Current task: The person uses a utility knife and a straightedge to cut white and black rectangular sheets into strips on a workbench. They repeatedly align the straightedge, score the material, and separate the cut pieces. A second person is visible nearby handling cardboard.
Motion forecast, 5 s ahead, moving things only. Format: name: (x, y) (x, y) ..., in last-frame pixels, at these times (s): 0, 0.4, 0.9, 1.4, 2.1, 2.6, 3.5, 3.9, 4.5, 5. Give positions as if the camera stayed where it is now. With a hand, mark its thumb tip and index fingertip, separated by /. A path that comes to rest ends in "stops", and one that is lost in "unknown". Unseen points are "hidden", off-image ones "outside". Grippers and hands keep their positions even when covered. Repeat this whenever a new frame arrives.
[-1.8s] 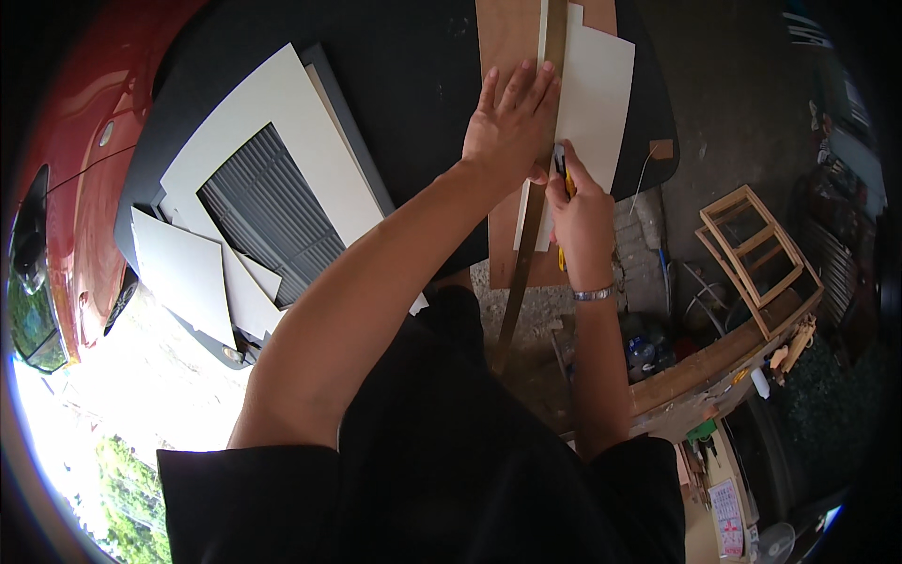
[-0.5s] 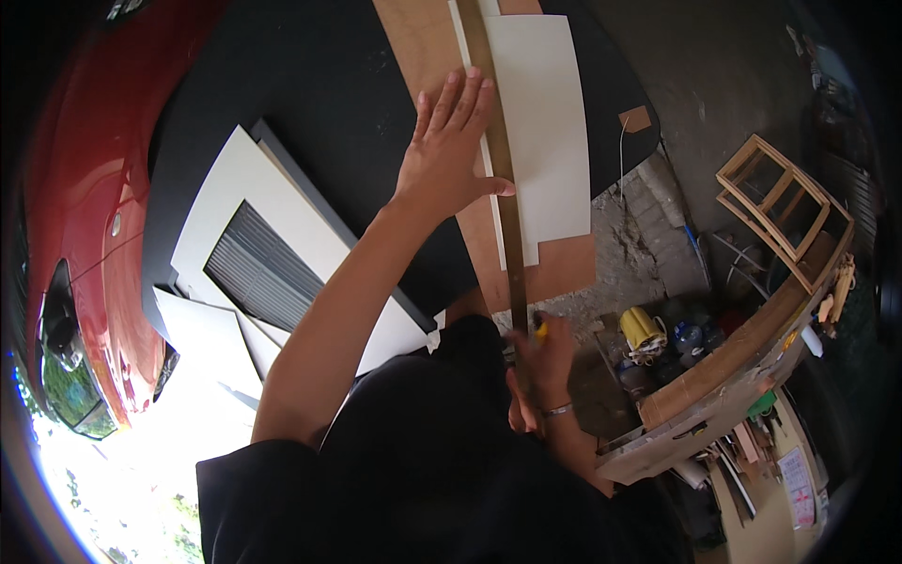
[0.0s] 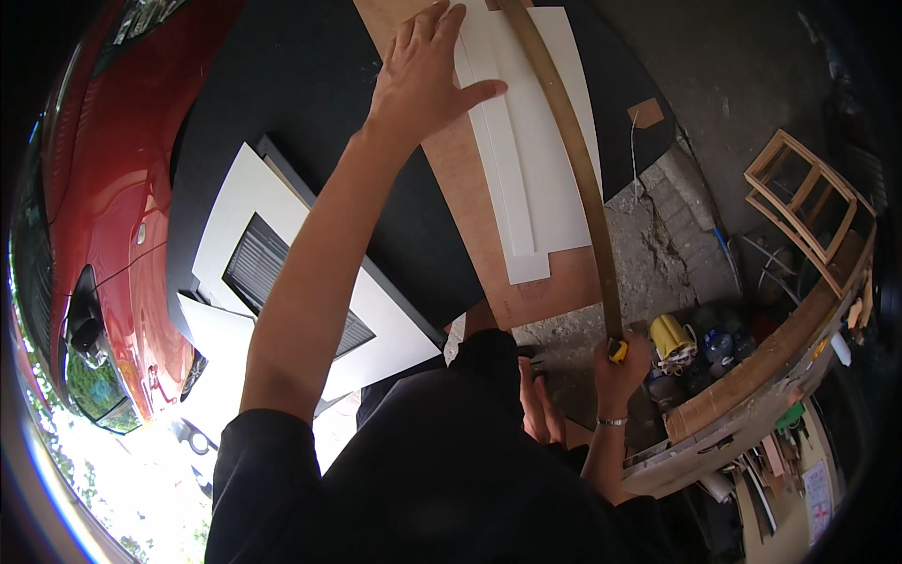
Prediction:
yellow utility knife: (617, 350) (596, 334) (595, 329) (617, 363) (617, 371) (618, 373) (610, 371) (557, 370) (556, 356) (527, 269)
long brown straightedge: (571, 130) (548, 124) (548, 125) (589, 120) (620, 124) (624, 124) (603, 129) (527, 119) (504, 141) (501, 131)
wide white sheet: (550, 134) (550, 134) (550, 134) (543, 132) (555, 138) (536, 132) (529, 132) stops
narrow white strip: (505, 145) (497, 140) (379, 161) stops
left hand: (491, 88)/(460, 10) (478, 76)/(453, 18) (294, 62)/(278, 52) (531, 64)/(505, 6) (559, 98)/(542, 7) (534, 16)/(523, 2) (521, 11)/outside outside (460, 50)/(468, 42) (464, 53)/(470, 45)
right hand: (599, 345)/(619, 335) (586, 325)/(599, 321) (583, 322)/(598, 319) (600, 348)/(613, 347) (599, 350)/(612, 354) (601, 350)/(614, 354) (594, 348)/(606, 354) (536, 355)/(550, 353) (541, 340)/(557, 337) (514, 266)/(537, 236)

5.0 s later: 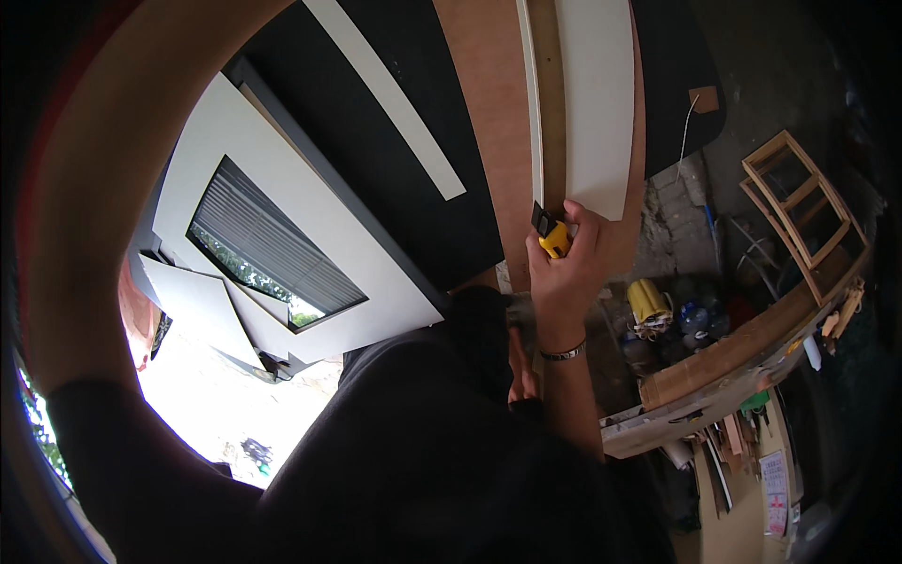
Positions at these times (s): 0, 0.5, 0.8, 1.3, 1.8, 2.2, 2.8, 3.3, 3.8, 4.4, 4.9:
yellow utility knife: (552, 235) (553, 238) (554, 237) (557, 252) (558, 251) (555, 251) (560, 253) (560, 253) (564, 252) (565, 256) (636, 88)
wide white sheet: (591, 87) (590, 82) (591, 81) (593, 89) (595, 87) (594, 87) (597, 88) (596, 87) (597, 87) (599, 86) (595, 115)
left hand: outside outside outside outside outside outside outside outside outside outside (556, 168)/(548, 47)
right hand: (535, 229)/(569, 202) (531, 235)/(569, 206) (533, 233)/(569, 205) (535, 243)/(568, 211) (531, 250)/(569, 213) (530, 250)/(568, 211) (533, 252)/(569, 214) (534, 250)/(569, 212) (537, 249)/(569, 217) (541, 244)/(574, 217) (634, 90)/(636, 62)

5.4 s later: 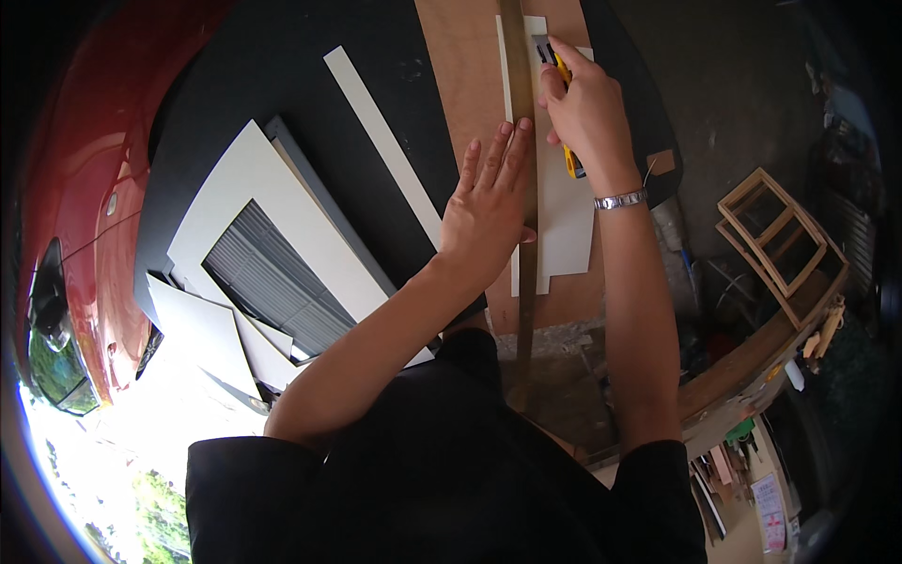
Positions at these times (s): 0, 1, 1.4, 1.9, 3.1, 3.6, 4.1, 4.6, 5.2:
yellow utility knife: (560, 73) (557, 81) (557, 82) (563, 150) (550, 306) (605, 256) (537, 266) (539, 342) (595, 341)
long brown straightedge: (524, 152) (527, 149) (526, 143) (528, 149) (529, 162) (527, 163) (520, 151) (528, 151) (578, 158)
wide white sheet: (564, 183) (564, 183) (564, 183) (564, 183) (564, 183) (572, 159) (443, 166) (393, 192) (388, 184)
left hand: (527, 240)/(528, 142) (526, 247)/(529, 146) (526, 239)/(528, 138) (526, 235)/(531, 138) (528, 231)/(529, 134) (528, 235)/(526, 135) (413, 260)/(392, 222) (399, 240)/(402, 237) (384, 235)/(387, 228)
right hand: (548, 67)/(551, 50) (546, 78)/(546, 52) (546, 82)/(546, 54) (551, 147)/(555, 114) (541, 310)/(552, 276) (581, 245)/(597, 249) (508, 270)/(521, 271) (524, 332)/(546, 322) (580, 324)/(601, 312)

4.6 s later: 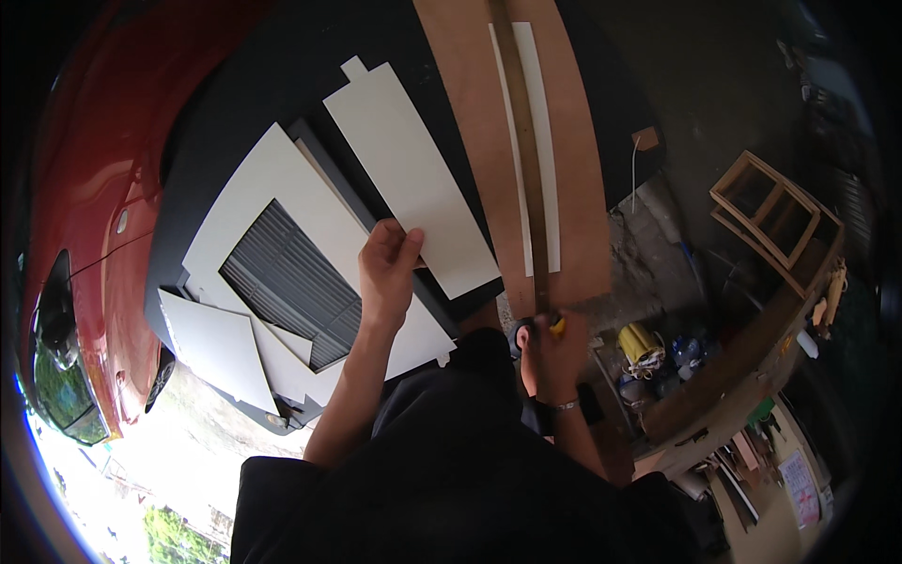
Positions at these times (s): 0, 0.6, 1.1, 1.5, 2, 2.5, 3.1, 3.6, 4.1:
yellow utility knife: (555, 324) (608, 319) (569, 222) (493, 258) (604, 321) (600, 357) (561, 347) (546, 341) (538, 262)
long brown straightedge: (526, 141) (570, 145) (578, 142) (578, 142) (580, 146) (585, 151) (539, 150) (531, 150) (528, 139)
wide white sheet: (410, 180) (405, 173) (342, 199) (286, 212) (451, 172) (553, 148) (554, 148) (554, 148) (553, 138)
narrow white strip: (543, 138) (543, 138) (543, 127) (421, 173) stops
left hand: (417, 227)/(419, 226) (403, 223)/(404, 219) (347, 248)/(351, 242) (290, 258)/(293, 251) (446, 232)/(440, 220) (541, 182)/(534, 179) (526, 184)/(514, 188) (509, 65)/(518, 45) (511, 58)/(511, 56)
right hand: (540, 317)/(559, 305) (592, 305)/(610, 290) (551, 218)/(570, 209) (486, 250)/(497, 240) (595, 317)/(609, 314) (586, 341)/(596, 346) (544, 338)/(556, 337) (536, 328)/(550, 325) (524, 256)/(552, 238)

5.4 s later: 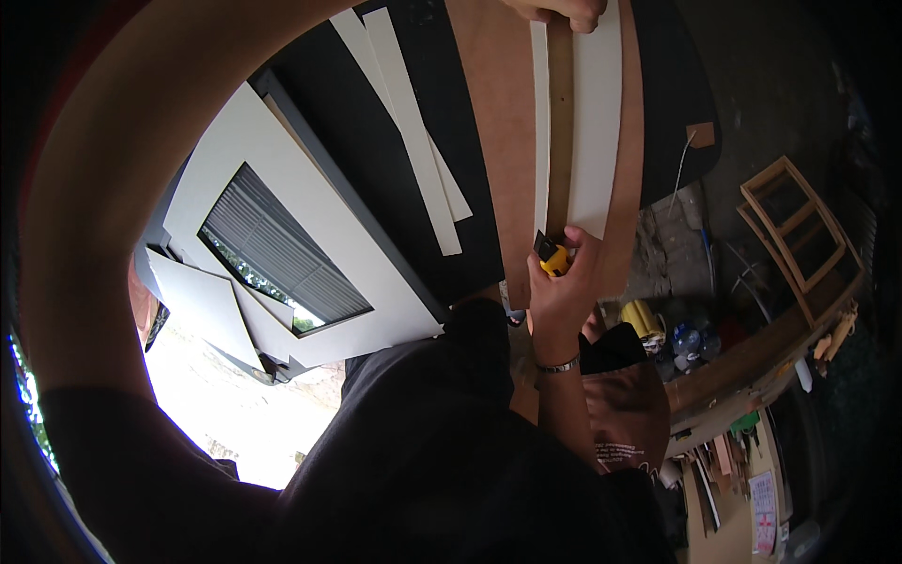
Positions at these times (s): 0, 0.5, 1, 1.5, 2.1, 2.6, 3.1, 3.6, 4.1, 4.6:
yellow utility knife: (552, 257) (552, 257) (554, 259) (556, 259) (556, 260) (555, 259) (557, 259) (562, 263) (658, 225) (600, 26)
wide white sheet: (589, 113) (590, 112) (591, 111) (591, 112) (591, 114) (592, 114) (591, 116) (590, 120) (604, 125) (604, 125)
left hand: (555, 19)/(556, 16) (551, 16)/(556, 11) (547, 16)/(558, 16) (546, 16)/(558, 15) (550, 16)/(561, 13) (554, 17)/(565, 14) (557, 17)/(567, 12) (564, 18)/(572, 11) (561, 189)/(561, 84) (551, 200)/(560, 86)
right hand: (533, 252)/(568, 230) (537, 246)/(569, 230) (537, 248)/(568, 231) (536, 253)/(569, 229) (532, 255)/(569, 230) (535, 249)/(568, 229) (534, 250)/(568, 229) (541, 253)/(573, 230) (655, 213)/(659, 189) (585, 12)/outside

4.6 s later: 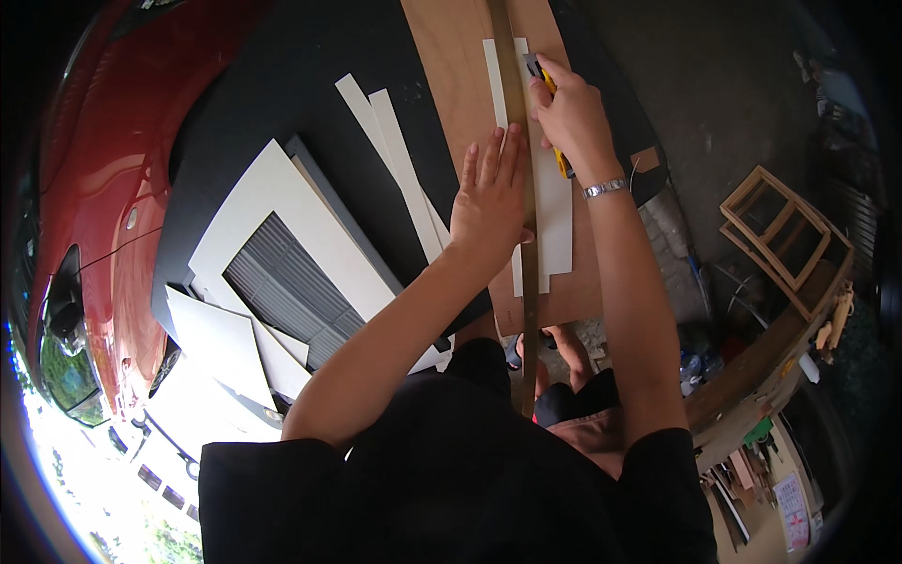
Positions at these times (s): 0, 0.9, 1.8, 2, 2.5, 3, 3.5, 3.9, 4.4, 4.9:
yellow utility knife: (548, 87) (543, 87) (554, 185) (554, 215) (551, 283) (552, 302) (533, 353) (592, 361) (605, 374) (618, 373)
long brown straightedge: (521, 158) (523, 154) (526, 162) (526, 159) (524, 155) (525, 149) (508, 99) (550, 95) (581, 151) (585, 155)
narrow white strip: hidden hidden hidden hidden hidden hidden hidden (542, 169) (546, 164) (502, 181)
left hand: (526, 239)/(521, 143) (528, 237)/(523, 144) (530, 231)/(524, 143) (530, 232)/(523, 142) (529, 234)/(522, 143) (529, 230)/(520, 138) (520, 196)/(512, 134) (528, 137)/(505, 60) (534, 142)/(513, 54) (458, 78)/(444, 67)
right hand: (535, 79)/(539, 60) (531, 88)/(533, 65) (543, 185)/(546, 152) (545, 213)/(547, 178) (544, 283)/(551, 247) (547, 303)/(558, 270) (525, 351)/(541, 349) (574, 347)/(588, 355) (592, 361)/(603, 367) (605, 362)/(614, 362)

